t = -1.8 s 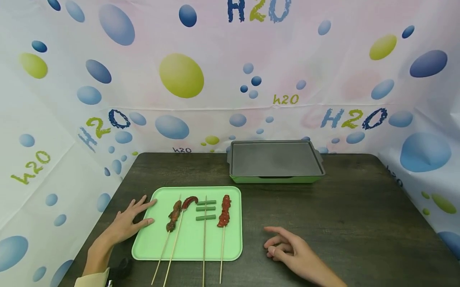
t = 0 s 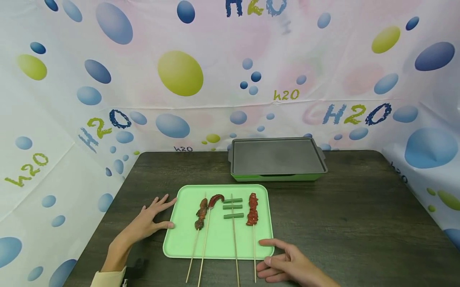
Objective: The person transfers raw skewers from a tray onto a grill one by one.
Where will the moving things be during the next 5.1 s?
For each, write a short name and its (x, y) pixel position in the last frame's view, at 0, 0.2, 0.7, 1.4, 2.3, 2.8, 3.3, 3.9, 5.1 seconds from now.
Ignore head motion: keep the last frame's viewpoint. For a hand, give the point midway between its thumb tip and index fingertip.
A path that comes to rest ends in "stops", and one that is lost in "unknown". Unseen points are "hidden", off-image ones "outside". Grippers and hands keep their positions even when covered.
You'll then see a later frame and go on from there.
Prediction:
light green plastic tray: (220, 222) (230, 221) (251, 221) (273, 221) (282, 217) stops
red meat skewer: (253, 221) (253, 221) (253, 221) (253, 221) (306, 213) (282, 200) (258, 173) (249, 160) (247, 160)
left hand: (174, 213) (183, 212) (203, 212) (223, 211) (232, 209) stops
right hand: (262, 253) (270, 254) (288, 255) (309, 257) (312, 252) (288, 237) (262, 202) (251, 183) (286, 222)

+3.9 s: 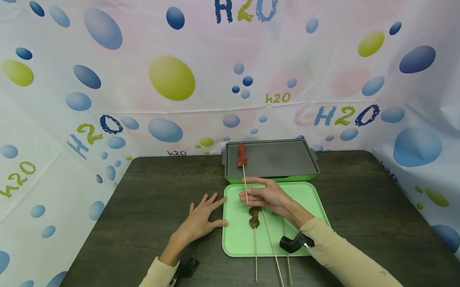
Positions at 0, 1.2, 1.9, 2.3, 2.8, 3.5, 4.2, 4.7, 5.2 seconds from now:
green bean skewer: (283, 213) (283, 213) (283, 213) (282, 216) (291, 201) (263, 163) (258, 156) stops
right hand: (245, 186) (280, 224) (288, 254) (288, 253) (299, 241) (270, 196) (265, 182) (276, 193) (287, 230)

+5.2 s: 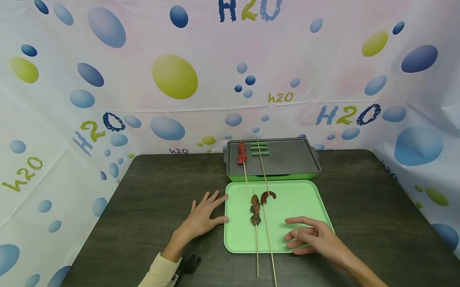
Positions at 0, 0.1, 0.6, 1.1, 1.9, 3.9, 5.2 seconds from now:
octopus tentacle skewer: (264, 203) (264, 203) (264, 203) (264, 203) (286, 179) (279, 150) (279, 150)
brown meat skewer: (256, 219) (256, 219) (256, 219) (256, 219) (256, 219) (256, 219) (285, 224)
right hand: (288, 228) (287, 236) (275, 254) (273, 256) (296, 229) (284, 247) (286, 257)

